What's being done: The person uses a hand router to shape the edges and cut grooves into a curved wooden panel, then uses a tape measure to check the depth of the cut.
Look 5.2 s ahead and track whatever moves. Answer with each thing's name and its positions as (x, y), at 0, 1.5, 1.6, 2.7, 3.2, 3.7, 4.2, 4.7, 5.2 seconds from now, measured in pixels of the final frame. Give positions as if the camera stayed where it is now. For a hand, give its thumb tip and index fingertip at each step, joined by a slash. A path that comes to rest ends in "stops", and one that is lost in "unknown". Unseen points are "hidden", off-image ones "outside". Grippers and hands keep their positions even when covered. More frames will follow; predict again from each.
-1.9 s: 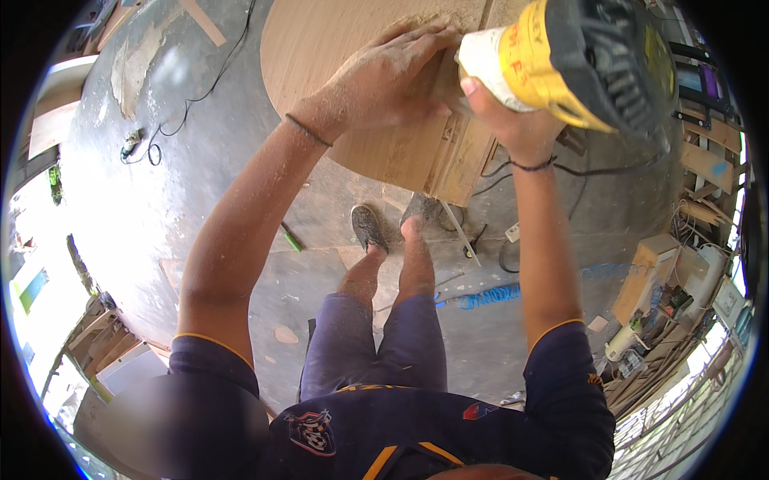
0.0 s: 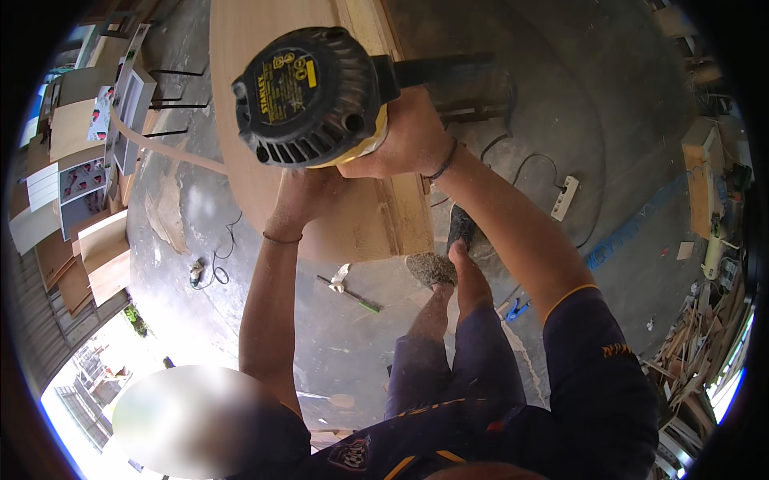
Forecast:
yellow and black Stanley hand router: (322, 106) (340, 1) (344, 0) outside (373, 7) outside outside outside outside
left hand: (346, 173)/(347, 144) (341, 63)/(324, 23) (353, 49)/(334, 10) (359, 73)/(332, 30) (362, 95)/(336, 45) (363, 80)/(332, 37) (364, 40)/(335, 8) (352, 41)/(330, 1) (344, 75)/(320, 45)
right hand: (338, 161)/(334, 94) (311, 25)/outside (316, 19)/outside (336, 53)/(329, 13) (337, 73)/(327, 32) (350, 53)/(343, 11) (339, 7)/outside (340, 4)/outside outside

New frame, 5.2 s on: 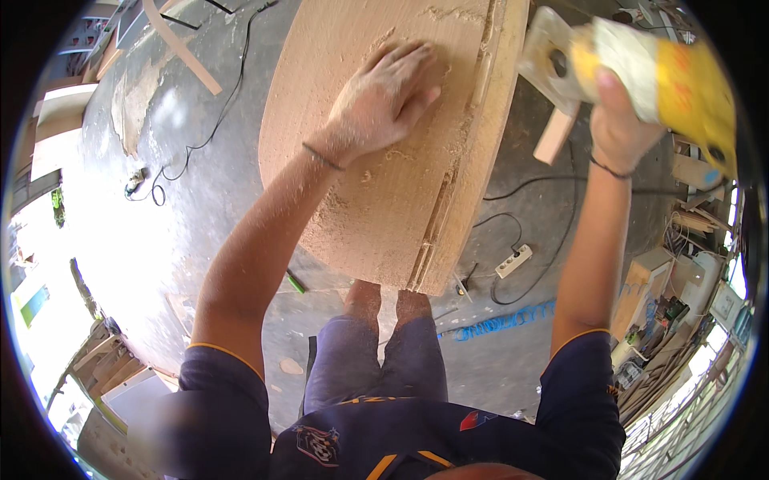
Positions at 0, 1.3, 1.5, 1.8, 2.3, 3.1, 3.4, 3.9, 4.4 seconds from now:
yellow and black Stanley hand router: (643, 82) (607, 305) (597, 313) (586, 305) (566, 288) (576, 257) (587, 237) (601, 200) (614, 159)
left hand: (437, 96)/(433, 52) (465, 164)/(479, 106) (464, 282)/(481, 167) (473, 278)/(500, 184) (473, 253)/(490, 199) (478, 224)/(488, 184) (484, 208)/(494, 165) (490, 191)/(499, 140) (498, 164)/(508, 107)
right hand: (602, 70)/(634, 43) (533, 313)/(619, 248) (518, 312)/(599, 247) (509, 303)/(577, 244) (501, 291)/(568, 216) (515, 260)/(564, 182) (524, 240)/(564, 165) (536, 206)/(568, 134) (551, 166)/(578, 102)

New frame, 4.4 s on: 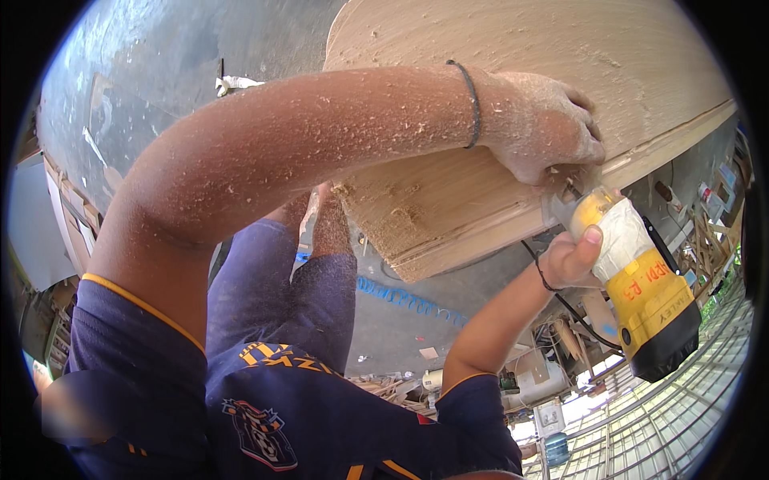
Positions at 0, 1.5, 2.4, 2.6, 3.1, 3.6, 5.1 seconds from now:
yellow and black Stanley hand router: (631, 271) (684, 227) (670, 318) (602, 359) (458, 355) (438, 357) (473, 247)
left hand: (547, 181)/(598, 159) (608, 151)/(639, 138) (648, 97)/(649, 83) (607, 222)/(624, 189) (451, 398)/(503, 379) (453, 396)/(488, 374) (463, 102)/(494, 54)
right hand: (593, 230)/(636, 213) (654, 192)/(687, 200) (660, 284)/(682, 272) (582, 336)/(608, 317) (430, 327)/(462, 315) (405, 326)/(436, 315) (477, 245)/(474, 230)

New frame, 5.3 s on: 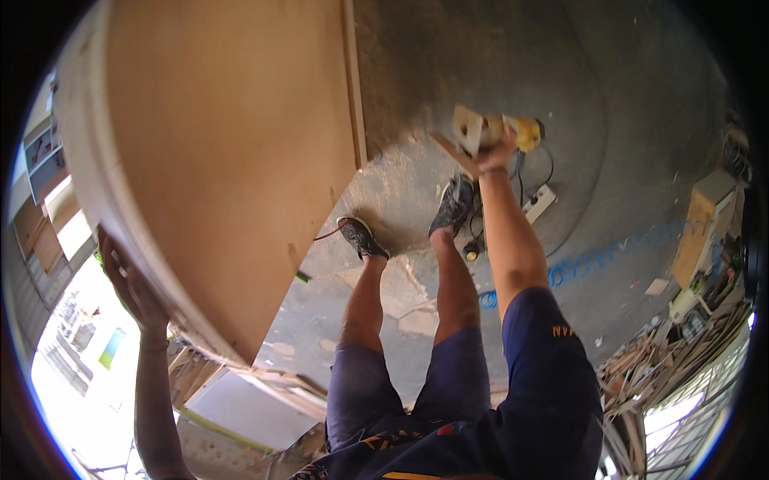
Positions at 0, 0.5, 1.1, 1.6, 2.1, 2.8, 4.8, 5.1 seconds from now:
yellow and black Stanley hand router: (499, 132) (459, 97) (456, 93) (453, 80) stops
black tape measure with yellow blade: (471, 251) (471, 251) (471, 251) (471, 251) (471, 251) (475, 245) (85, 160) (80, 154)
left hand: (124, 265)/(105, 232) (129, 286)/(100, 247) (127, 278)/(101, 238) (115, 239)/(92, 201) unknown
right hand: (505, 124)/(488, 114) (454, 100)/(442, 93) (448, 90)/(440, 89) (433, 62)/(430, 77) (457, 183)/(457, 186) (480, 238)/(483, 230) (173, 88)/(209, 107) (165, 105)/(198, 116)

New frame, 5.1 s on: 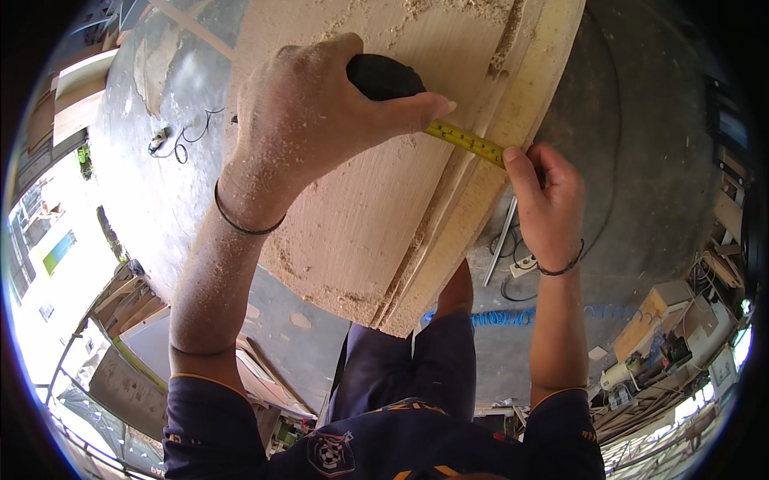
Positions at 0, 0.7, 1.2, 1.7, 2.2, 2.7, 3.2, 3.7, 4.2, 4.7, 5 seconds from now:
black tape measure with yellow blade: (384, 79) (368, 109) (354, 154) (348, 185) (333, 228) (341, 203) (375, 84) (382, 81) (380, 72) (384, 71) (390, 76)
left hand: (419, 114)/(361, 90) (420, 146)/(356, 110) (407, 177)/(342, 147) (389, 196)/(337, 174) (372, 233)/(324, 215) (384, 202)/(332, 179) (424, 96)/(356, 80) (428, 109)/(358, 82) (431, 110)/(361, 77) (425, 106)/(361, 78) (421, 100)/(361, 79)
right hand: (506, 148)/(517, 177) (493, 172)/(509, 200) (481, 199)/(496, 226) (467, 221)/(487, 246) (451, 253)/(469, 274) (464, 231)/(478, 252) (509, 144)/(521, 178) (509, 144)/(521, 178) (509, 144)/(523, 180) (505, 145)/(524, 180) (498, 141)/(525, 177)

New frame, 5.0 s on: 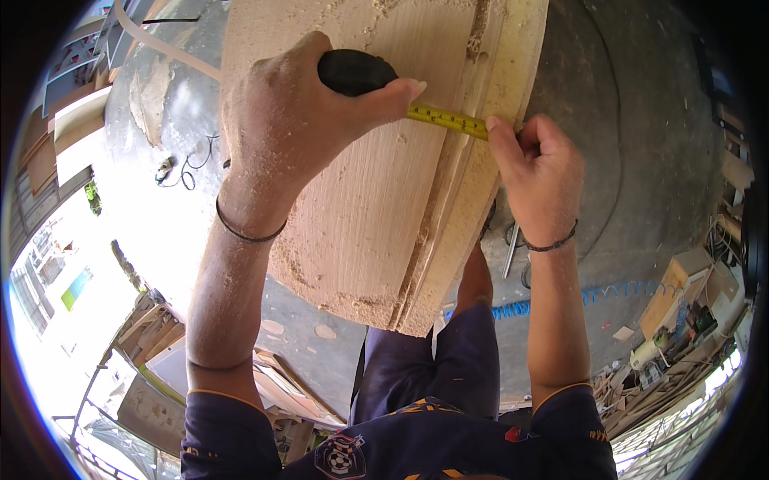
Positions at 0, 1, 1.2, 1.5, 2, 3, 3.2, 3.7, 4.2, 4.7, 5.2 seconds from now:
yellow and black Stanley hand router: (543, 146) (543, 146) (543, 146) (543, 146) (538, 138) outside outside outside hidden outside (336, 423)
black tape measure with yellow blade: (356, 73) (567, 297) (570, 209) (567, 177) (569, 180) (569, 180) (569, 180) (569, 180) (569, 180) (569, 180) hidden
left hand: (401, 94)/(341, 83) (549, 348)/(532, 292) (483, 255)/(412, 175) (427, 231)/(313, 157) (465, 222)/(357, 136) (447, 473)/(449, 440) outside outside outside (428, 460)/(433, 444) (403, 319)/(413, 272)
right hand: (488, 124)/(521, 157) (564, 290)/(549, 269) (551, 206)/(557, 202) (555, 182)/(561, 175) (527, 132)/(515, 142) (546, 437)/(595, 414) (459, 479)/outside outside outside (408, 396)/(457, 370) (413, 371)/(466, 352)

